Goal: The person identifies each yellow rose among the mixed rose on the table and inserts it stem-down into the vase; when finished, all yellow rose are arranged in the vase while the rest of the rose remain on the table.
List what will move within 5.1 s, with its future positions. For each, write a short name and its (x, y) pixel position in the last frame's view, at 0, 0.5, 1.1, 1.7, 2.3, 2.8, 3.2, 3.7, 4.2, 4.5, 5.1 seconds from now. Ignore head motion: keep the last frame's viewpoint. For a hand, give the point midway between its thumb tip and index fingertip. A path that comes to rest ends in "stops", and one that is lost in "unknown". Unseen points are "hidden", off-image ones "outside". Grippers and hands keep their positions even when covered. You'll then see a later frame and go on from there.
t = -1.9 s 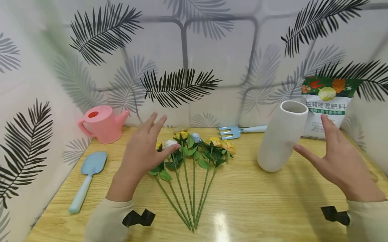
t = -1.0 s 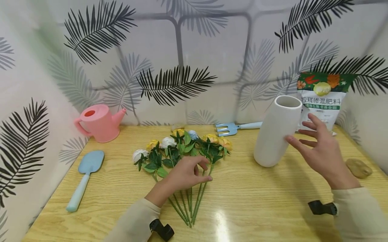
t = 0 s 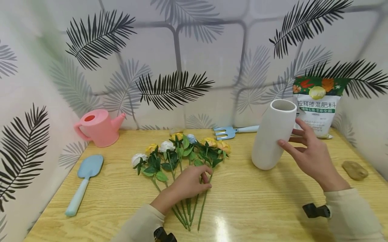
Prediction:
yellow rose: (215, 162) (221, 165) (224, 158) (234, 137) (255, 94) (281, 58) (290, 38) (293, 23) (293, 49) (293, 62) (291, 72)
left hand: (212, 175) (214, 174) (216, 171) (228, 151) (247, 115) (269, 85) (280, 65) (284, 51) (281, 77) (280, 88) (276, 96)

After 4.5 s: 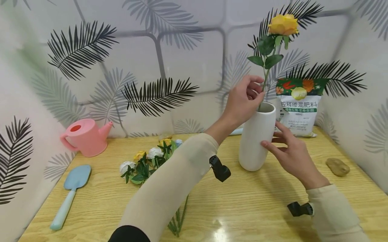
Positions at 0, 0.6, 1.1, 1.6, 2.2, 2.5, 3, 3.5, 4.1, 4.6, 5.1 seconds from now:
yellow rose: (269, 65) (269, 75) (269, 75) (268, 75) (267, 77) (265, 82) (267, 88) (266, 97) stops
left hand: (259, 90) (256, 98) (256, 98) (257, 96) (254, 94) (254, 96) (255, 100) (252, 99) (235, 104) (214, 125) (195, 147)

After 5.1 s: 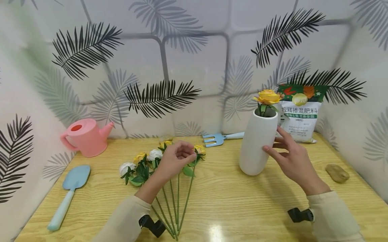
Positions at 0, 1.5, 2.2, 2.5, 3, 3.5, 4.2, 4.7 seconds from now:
yellow rose: (195, 167) (196, 167) (199, 167) (202, 168) (210, 160) (228, 131) (251, 98) (268, 64)
left hand: (197, 150) (195, 173) (198, 175) (200, 174) (207, 164) (223, 138) (243, 111) (259, 83)

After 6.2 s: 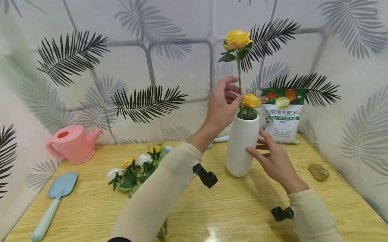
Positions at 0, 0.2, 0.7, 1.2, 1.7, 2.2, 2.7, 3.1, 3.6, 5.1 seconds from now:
yellow rose: (239, 74) (238, 79) (237, 87) (238, 97) (237, 101) stops
left hand: (238, 90) (237, 96) (237, 104) (234, 107) (235, 112) (231, 118) (218, 132) (206, 145) (183, 157) (164, 174)

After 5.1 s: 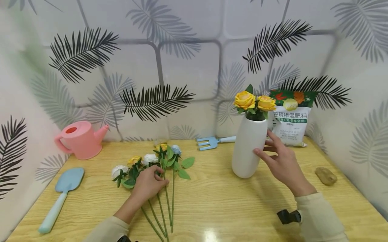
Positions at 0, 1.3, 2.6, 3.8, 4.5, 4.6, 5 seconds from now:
yellow rose: (163, 161) (167, 150) (241, 90) (245, 62) (234, 52) (238, 59) (230, 72)
left hand: (170, 173) (170, 156) (236, 107) (243, 79) (235, 70) (237, 74) (234, 89)

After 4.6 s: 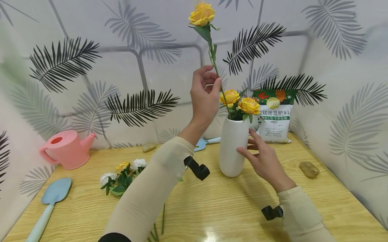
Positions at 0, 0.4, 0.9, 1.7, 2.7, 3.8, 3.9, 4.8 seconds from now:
yellow rose: (214, 62) (209, 75) (211, 88) (218, 95) (221, 98) stops
left hand: (216, 77) (215, 91) (217, 99) (219, 106) (215, 106) (191, 133) (186, 138) (141, 166)

